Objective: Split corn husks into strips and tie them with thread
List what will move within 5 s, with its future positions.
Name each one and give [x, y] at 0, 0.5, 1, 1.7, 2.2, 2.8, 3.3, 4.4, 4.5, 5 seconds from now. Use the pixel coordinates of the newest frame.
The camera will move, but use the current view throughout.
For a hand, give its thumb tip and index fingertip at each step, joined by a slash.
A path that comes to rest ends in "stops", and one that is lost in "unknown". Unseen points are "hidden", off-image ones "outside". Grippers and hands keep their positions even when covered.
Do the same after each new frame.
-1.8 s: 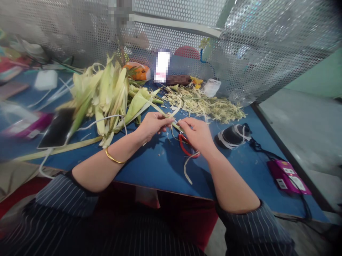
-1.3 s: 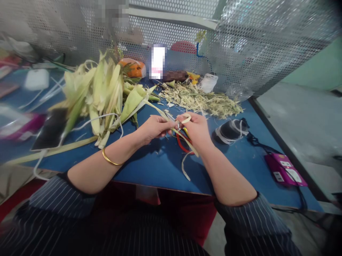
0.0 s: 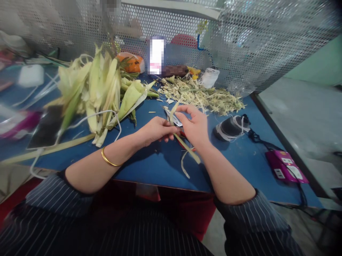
knotted corn husk strips: [174, 130] [169, 110] [167, 111] [167, 113] [166, 114] [173, 121] [171, 123] [145, 99] [145, 96] [151, 99]
thin curled husk sliver: [182, 163] [182, 163] [182, 163] [182, 163] [174, 157] [172, 151] [172, 152] [184, 110] hidden hidden
left hand: [181, 129]/[176, 135] [174, 114]/[173, 111] [170, 111]/[170, 108] [170, 112]/[169, 114] [168, 107]/[167, 113] [177, 119]/[171, 127] [176, 127]/[172, 134] [148, 93]/[150, 96] [146, 90]/[148, 93] [151, 92]/[155, 96]
right hand: [177, 112]/[176, 112] [165, 120]/[165, 126] [167, 121]/[171, 130] [173, 118]/[174, 127] [171, 119]/[172, 129] [175, 112]/[177, 117] [172, 117]/[174, 119] [184, 114]/[182, 114] unknown

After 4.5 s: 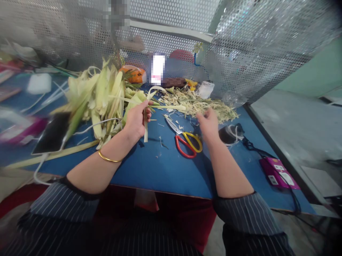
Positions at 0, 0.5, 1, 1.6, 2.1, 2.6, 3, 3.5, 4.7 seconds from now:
knotted corn husk strips: [148, 106] [154, 109] [163, 119] [167, 115] [177, 118] [173, 120] [176, 118] [170, 123] [172, 134]
left hand: [150, 101]/[151, 103] [154, 102]/[157, 106] [168, 116]/[168, 118] [170, 124]/[172, 113] [171, 126]/[177, 115] [174, 122]/[173, 118] [163, 112]/[162, 114] [173, 123]/[172, 127] [175, 135]/[168, 144]

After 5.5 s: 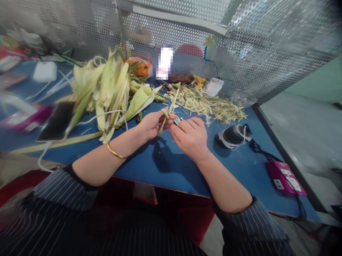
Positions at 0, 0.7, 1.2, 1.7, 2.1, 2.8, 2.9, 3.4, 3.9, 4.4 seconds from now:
knotted corn husk strips: [167, 115] [177, 121] [177, 120] [170, 112] [173, 116] [179, 121] [178, 118] [175, 114] [176, 117] [177, 120]
left hand: [170, 110]/[173, 114] [182, 117]/[180, 124] [179, 122]/[182, 121] [173, 114]/[171, 112] [176, 120]/[176, 117] [182, 127]/[182, 126] [180, 125]/[180, 122] [175, 119]/[175, 116] [176, 122]/[176, 120] [177, 122]/[177, 119]
right hand: [171, 128]/[172, 130] [182, 116]/[181, 122] [181, 116]/[182, 123] [177, 122]/[177, 120] [174, 126]/[170, 127] [182, 120]/[182, 123] [181, 120]/[183, 121] [187, 121]/[186, 116] [190, 111]/[187, 118] [182, 121]/[182, 126]

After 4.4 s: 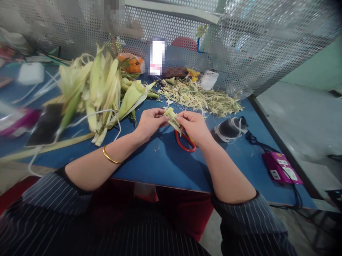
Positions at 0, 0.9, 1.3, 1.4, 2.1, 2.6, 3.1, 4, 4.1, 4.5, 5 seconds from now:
knotted corn husk strips: [170, 116] [177, 131] [177, 129] [178, 130] [167, 116] [170, 120] [164, 111] [165, 111] [166, 112] [169, 117] [174, 120]
left hand: [170, 118]/[170, 116] [177, 139]/[179, 136] [181, 134]/[176, 139] [182, 137]/[175, 140] [173, 120]/[170, 123] [174, 123]/[173, 126] unknown
right hand: [175, 118]/[175, 122] [186, 108]/[187, 115] [180, 109]/[182, 116] [180, 108]/[181, 115] [173, 121]/[172, 121] [178, 116]/[175, 119] [164, 128]/[164, 130] [172, 118]/[171, 114] [175, 114]/[176, 113] [172, 120]/[174, 126] [172, 115]/[175, 120]

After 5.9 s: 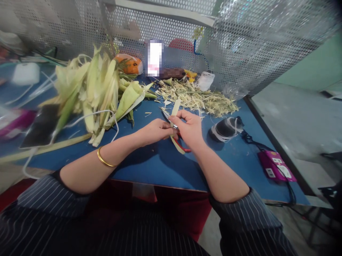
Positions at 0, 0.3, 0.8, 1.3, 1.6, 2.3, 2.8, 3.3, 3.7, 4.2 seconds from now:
knotted corn husk strips: [173, 129] [175, 132] [170, 120] [168, 122] [164, 110] [162, 108] [164, 114] [166, 115] [166, 115] [172, 123]
left hand: [177, 133]/[169, 140] [176, 137]/[166, 141] [174, 117]/[172, 129] [171, 118]/[165, 127] [166, 108]/[168, 113] [169, 111]/[166, 113] [172, 116]/[166, 121] [169, 117]/[161, 122] [168, 110]/[165, 120] [175, 124]/[166, 131]
right hand: [169, 117]/[173, 123] [173, 115]/[178, 123] [174, 113]/[170, 120] [178, 112]/[177, 117] [177, 111]/[179, 120] [165, 121]/[166, 130] [169, 118]/[171, 127] [172, 118]/[175, 127] [174, 110]/[172, 122] [172, 115]/[176, 119]

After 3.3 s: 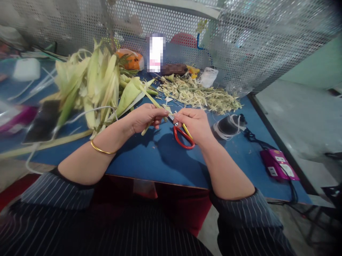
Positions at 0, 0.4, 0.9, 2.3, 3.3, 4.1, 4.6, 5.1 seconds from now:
knotted corn husk strips: [167, 112] [167, 112] [174, 120] [173, 119] [166, 109] [165, 108] [166, 111] [171, 107]
left hand: [171, 114]/[162, 119] [169, 106]/[166, 116] [176, 121]/[167, 128] [174, 115]/[172, 125] [168, 111]/[169, 110] [168, 104]/[173, 109] [172, 113]/[172, 116] [170, 120]/[179, 112]
right hand: [173, 114]/[176, 124] [176, 106]/[174, 119] [173, 111]/[177, 116] [182, 105]/[179, 106] [172, 116]/[170, 120] [174, 113]/[170, 108] [180, 105]/[178, 110] [170, 112]/[172, 116]

